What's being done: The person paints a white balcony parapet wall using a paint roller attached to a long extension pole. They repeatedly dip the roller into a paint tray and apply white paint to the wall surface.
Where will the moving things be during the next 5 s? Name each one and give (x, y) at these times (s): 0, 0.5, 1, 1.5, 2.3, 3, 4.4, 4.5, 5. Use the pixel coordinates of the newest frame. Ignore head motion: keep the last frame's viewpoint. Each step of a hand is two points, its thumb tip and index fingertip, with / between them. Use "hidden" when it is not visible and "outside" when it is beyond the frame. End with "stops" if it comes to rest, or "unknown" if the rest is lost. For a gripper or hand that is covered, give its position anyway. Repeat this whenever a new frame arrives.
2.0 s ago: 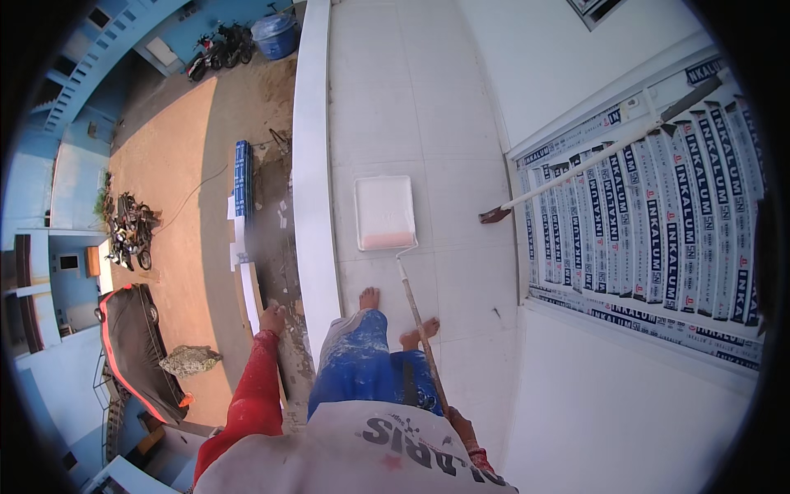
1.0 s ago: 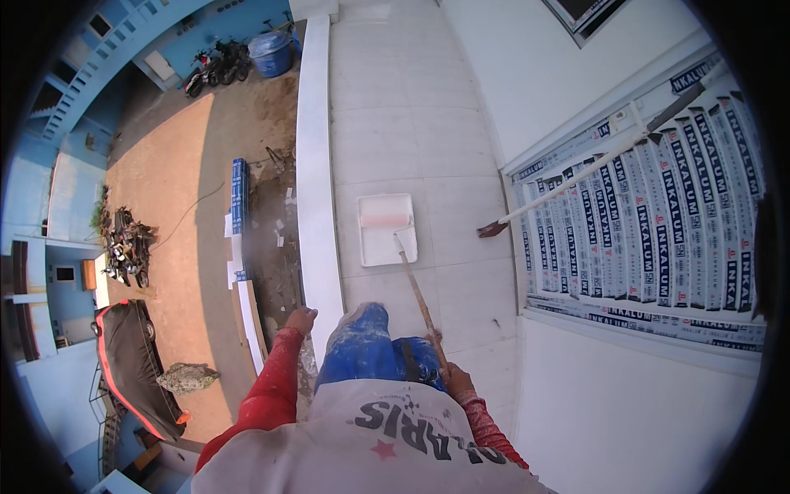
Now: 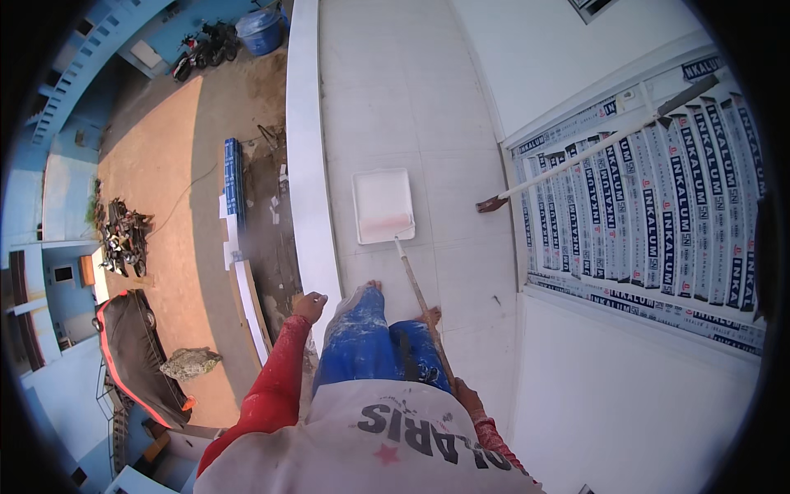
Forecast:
paint roller on wooden extension pole: (418, 294) (418, 291) (419, 292) (419, 288) (414, 271) (417, 268) (423, 294) (420, 295) (421, 284)
right hand: (447, 384)/(453, 381) (447, 379)/(452, 375) (450, 374)/(454, 370) (447, 373)/(453, 369) (441, 356)/(448, 352) (443, 353)/(449, 348) (455, 385)/(458, 377) (454, 384)/(458, 376) (451, 374)/(458, 369)

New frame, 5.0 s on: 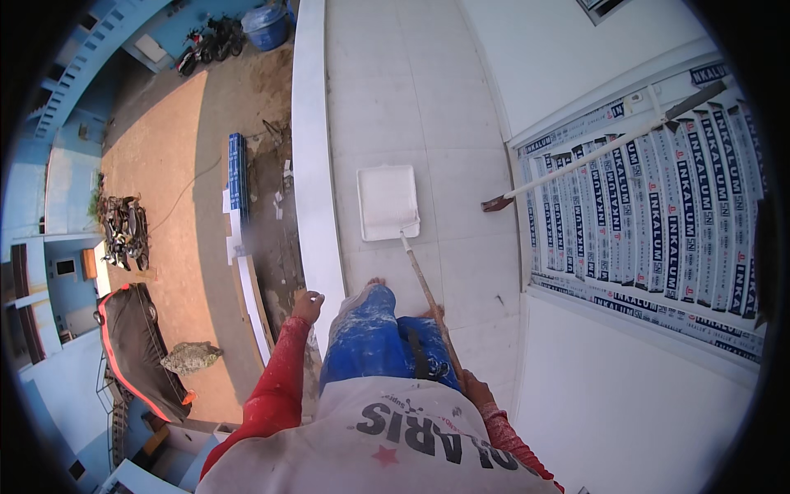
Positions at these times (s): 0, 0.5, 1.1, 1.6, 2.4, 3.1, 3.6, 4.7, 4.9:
paint roller on wooden extension pole: (426, 289) (425, 266) (442, 256) (444, 245) (453, 200) (452, 177) (455, 177) (452, 129) (459, 145)
white paint tray: (388, 203) (388, 203) (388, 203) (388, 203) (388, 203) (388, 203) (388, 203) (407, 94) (408, 91)
left hand: (322, 295)/(318, 295) (320, 293)/(315, 294) (323, 275)/(319, 277) (354, 259)/(347, 260) (364, 231)/(358, 234) (367, 194)/(359, 197) (384, 170)/(375, 174) (350, 180)/(342, 185) (337, 192)/(332, 199)
right hand: (455, 379)/(462, 374) (455, 349)/(460, 350) (482, 334)/(485, 338) (490, 322)/(490, 326) (495, 263)/(496, 269) (497, 240)/(499, 245) (497, 240)/(498, 245) (480, 183)/(482, 187) (492, 206)/(494, 210)

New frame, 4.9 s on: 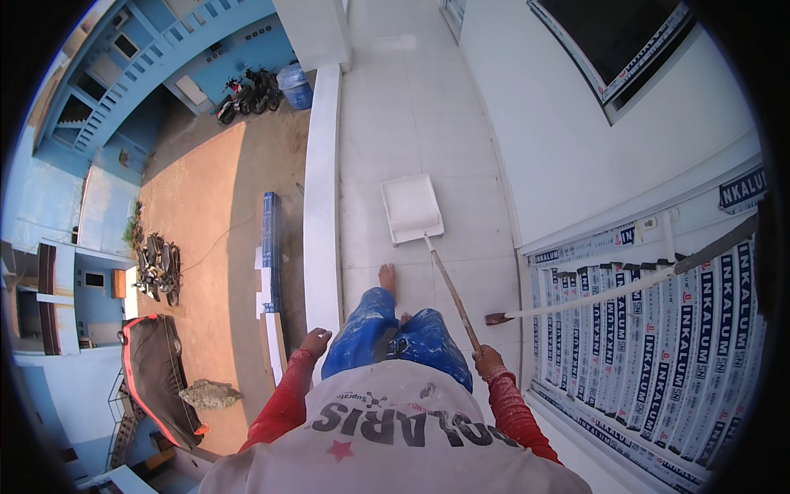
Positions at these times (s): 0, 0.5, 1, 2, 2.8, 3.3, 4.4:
paint roller on wooden extension pole: (449, 287) (451, 262) (453, 249) (453, 248) (458, 258) (455, 253) (448, 258)
left hand: (330, 332)/(328, 334) (306, 321)/(307, 324) (320, 287)/(321, 292) (317, 321)/(317, 327) (333, 293)/(332, 295) (334, 293)/(334, 297) (313, 319)/(313, 323)
right hand: (474, 351)/(477, 353) (487, 331)/(489, 335) (490, 314)/(493, 320) (497, 309)/(500, 313) (502, 321)/(507, 324) (498, 315)/(504, 318) (495, 318)/(497, 322)

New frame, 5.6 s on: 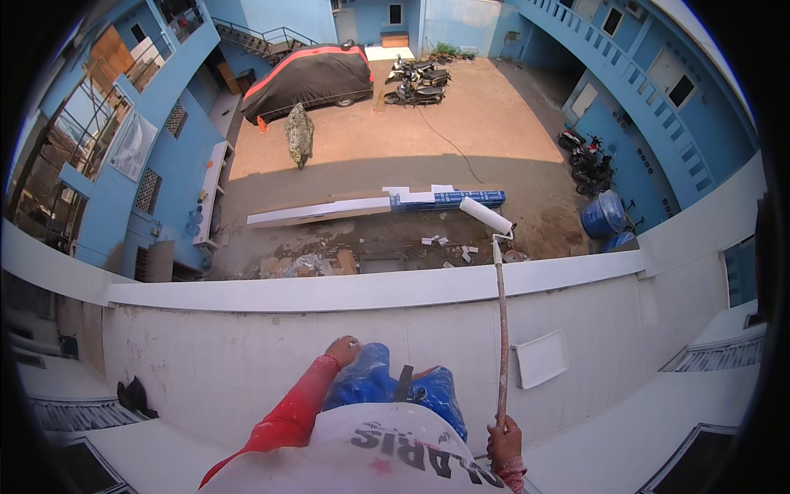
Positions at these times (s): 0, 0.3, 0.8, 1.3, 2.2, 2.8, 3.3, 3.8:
paint roller on wooden extension pole: (504, 321) (416, 299) (334, 295) (303, 291) (310, 250) (280, 222) (271, 222) (281, 235)
left hand: (360, 346)/(356, 345) (266, 373)/(261, 378) (276, 349)/(277, 353) (297, 309)/(294, 283) (323, 267)/(323, 266) (307, 231)/(302, 234) (306, 232)/(301, 238) (313, 248)/(309, 254)
right hand: (488, 427)/(493, 419) (428, 389)/(432, 384) (366, 360)/(373, 357) (327, 341)/(342, 332) (312, 270)/(349, 266) (264, 199)/(271, 205) (240, 177)/(246, 186) (250, 199)/(256, 203)

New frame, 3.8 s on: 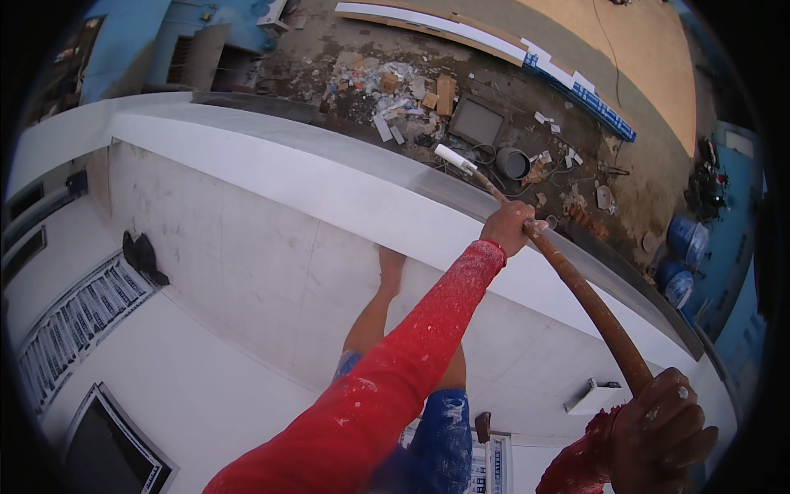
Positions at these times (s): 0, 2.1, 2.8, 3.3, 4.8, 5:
paint roller on wooden extension pole: (552, 256) (678, 415) hidden (622, 296) hidden hidden

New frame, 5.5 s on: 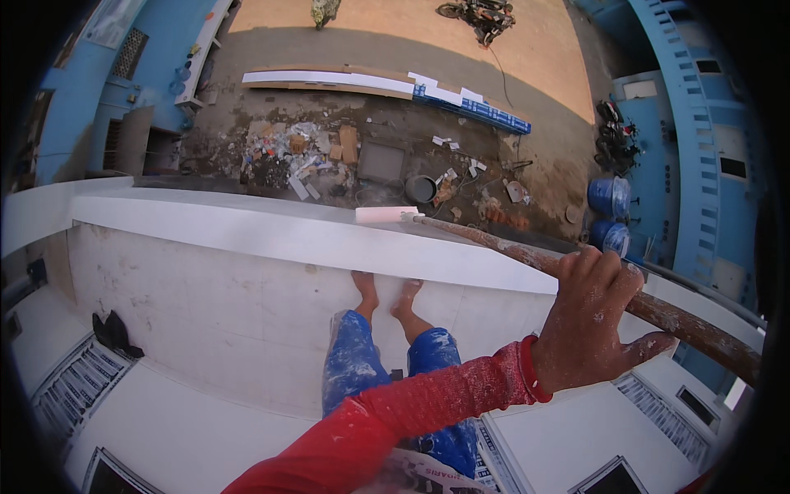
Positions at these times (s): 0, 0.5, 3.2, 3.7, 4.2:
paint roller on wooden extension pole: (543, 262) (511, 243) (581, 249) (533, 222) (493, 222)
left hand: (663, 342)/(628, 287) (489, 231)/(480, 231) (661, 276)/(632, 256) (521, 229)/(508, 222) (463, 224)/(457, 221)

